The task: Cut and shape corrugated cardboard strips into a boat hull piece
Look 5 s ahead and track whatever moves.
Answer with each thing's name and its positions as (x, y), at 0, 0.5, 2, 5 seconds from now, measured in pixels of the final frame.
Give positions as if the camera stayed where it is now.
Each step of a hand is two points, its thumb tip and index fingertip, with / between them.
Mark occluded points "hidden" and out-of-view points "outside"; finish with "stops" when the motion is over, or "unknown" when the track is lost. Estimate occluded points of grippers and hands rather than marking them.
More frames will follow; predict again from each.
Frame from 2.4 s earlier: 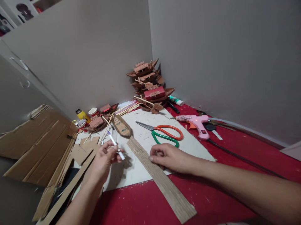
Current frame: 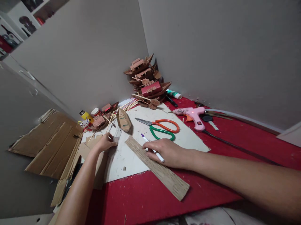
white marker with purple tip: (153, 149) (155, 143) (157, 142) (180, 173)
clear plastic ruler: (116, 139) (120, 137) (114, 157) (114, 157)
left hand: (115, 139)/(114, 138) (119, 138)/(120, 142) (94, 146)/(93, 142) unknown
right hand: (147, 154)/(143, 151) (144, 145)/(141, 143) (144, 145)/(148, 145) (172, 179)/(164, 165)

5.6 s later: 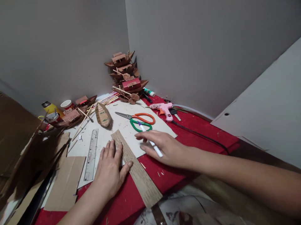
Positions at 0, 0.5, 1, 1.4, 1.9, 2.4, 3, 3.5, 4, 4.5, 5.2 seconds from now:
corrugated cardboard strip: (135, 169) (135, 169) (131, 161) (138, 169) (139, 165) (139, 169) (151, 165) (144, 161) stops
white marker with purple tip: (152, 142) (140, 129) (134, 143) (138, 147) (145, 129) (147, 123) (129, 129) (142, 138) (147, 143) (147, 134) (146, 127)
clear plastic ruler: (91, 154) (91, 154) (95, 141) (93, 141) (95, 136) (136, 137) (134, 144) (128, 139) (131, 139) (130, 136) (132, 142)
left hand: (130, 162)/(122, 143) (99, 141)/(92, 141) (97, 140)/(90, 141) (95, 143)/(89, 144) (92, 142)/(92, 144) (136, 153)/(141, 145) (135, 161)/(140, 151) (129, 157)/(128, 141) stops
right hand: (142, 146)/(135, 139) (133, 134)/(127, 129) (131, 159)/(125, 140) (136, 156)/(131, 145) (140, 135)/(134, 126) (139, 125)/(134, 118) (122, 133)/(117, 124) (139, 148)/(130, 133) (144, 150)/(132, 140) (146, 138)/(131, 132) (138, 124)/(132, 130)

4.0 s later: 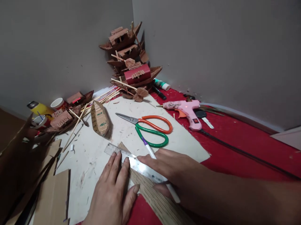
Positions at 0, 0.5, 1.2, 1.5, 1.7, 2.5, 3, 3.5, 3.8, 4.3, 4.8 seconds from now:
corrugated cardboard strip: (150, 194) (150, 194) (150, 194) (150, 194) (150, 194) (150, 194) (150, 194) (150, 194) (150, 194) (150, 194) (171, 188)
white marker with purple tip: (160, 170) (162, 162) (162, 153) (134, 138) (134, 139) (130, 141) (134, 142) (94, 162) (79, 160) (76, 158) (76, 158)
clear plastic ruler: (135, 164) (133, 161) (138, 167) (138, 169) (138, 169) (138, 170) (138, 171) (99, 169) (76, 168) (37, 167) (47, 183)
left hand: (133, 187)/(130, 160) (133, 186)/(130, 160) (135, 187)/(130, 162) (136, 188)/(129, 162) (136, 188)/(129, 161) (137, 189)/(129, 163) (136, 193)/(129, 156) (135, 200)/(135, 176) (132, 203)/(138, 191) (28, 197)/(34, 186) (132, 216)/(119, 209)
right hand: (156, 181)/(136, 164) (161, 169)/(135, 158) (147, 149)/(137, 150) (122, 143)/(123, 143) (122, 146)/(123, 146) (119, 149)/(121, 151) (121, 146)/(116, 143) (96, 160)/(89, 155) (78, 160)/(78, 158) (150, 131)/(151, 126) (154, 139)/(152, 129)

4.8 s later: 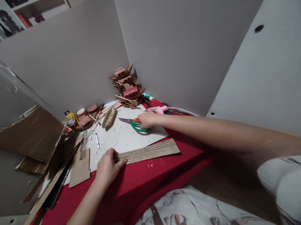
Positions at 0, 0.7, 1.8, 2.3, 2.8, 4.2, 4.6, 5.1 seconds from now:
corrugated cardboard strip: (148, 152) (127, 161) (111, 158) (112, 158) (113, 154) (116, 157) (114, 157) (111, 169)
green and orange scissors: (135, 123) (115, 135) (126, 144) (126, 143) hidden (129, 141) (127, 138) (127, 125)
left hand: (125, 159)/(119, 157) (111, 137)/(111, 137) (98, 135)/(101, 132) (99, 135)/(103, 131) (102, 131)/(106, 128) (107, 134)/(111, 135) (109, 135)/(113, 135) (119, 142)/(123, 148)
right hand: (141, 128)/(141, 123) (114, 144)/(117, 138) (121, 154)/(124, 150) (120, 153)/(124, 150) unknown

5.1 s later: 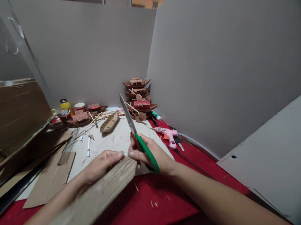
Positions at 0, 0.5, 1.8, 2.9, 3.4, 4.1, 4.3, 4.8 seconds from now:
corrugated cardboard strip: (101, 194) (87, 141) (68, 119) (72, 120) (71, 119) (69, 123) (71, 127) (69, 128)
green and orange scissors: (138, 137) (145, 138) (128, 161) (129, 164) stops
left hand: (125, 157)/(126, 167) (123, 146)/(123, 149) (98, 135)/(97, 137) (100, 135)/(98, 138) (100, 136)/(98, 138) (99, 135)/(99, 135) (100, 135)/(100, 135) (101, 136)/(100, 136)
right hand: (128, 155)/(134, 148) (131, 145)/(136, 142) (122, 177)/(127, 171) (121, 175)/(130, 174) (124, 174)/(132, 178) (123, 174)/(129, 176) (123, 176)/(129, 176) (122, 174)/(128, 178)

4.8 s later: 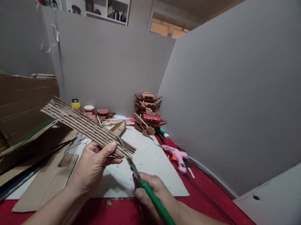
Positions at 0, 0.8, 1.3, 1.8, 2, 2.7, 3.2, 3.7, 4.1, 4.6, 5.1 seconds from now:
corrugated cardboard strip: (87, 128) (97, 127) (125, 148) (139, 189) (135, 195) (116, 182) (121, 188) (119, 192) (117, 193) (118, 194) (118, 196)
green and orange scissors: (142, 182) (143, 181) (166, 150) (154, 164) (147, 169) (143, 171) (144, 176) (144, 173) (144, 174) stops
left hand: (118, 143)/(115, 142) (123, 147)/(119, 148) (133, 171)/(132, 173) (138, 169)/(140, 163) (133, 161)/(134, 159) (118, 145)/(117, 137) (125, 148)/(122, 143) (123, 145)/(121, 147) (124, 146)/(121, 145) stops
right hand: (135, 191)/(137, 197) (136, 187)/(137, 192) (154, 154)/(153, 161) (144, 177)/(148, 176) (139, 182)/(143, 181) (139, 186)/(134, 176) (140, 192)/(139, 186) (146, 189)/(137, 184) (139, 189)/(140, 186) (137, 187)/(141, 189) (134, 185)/(143, 189)

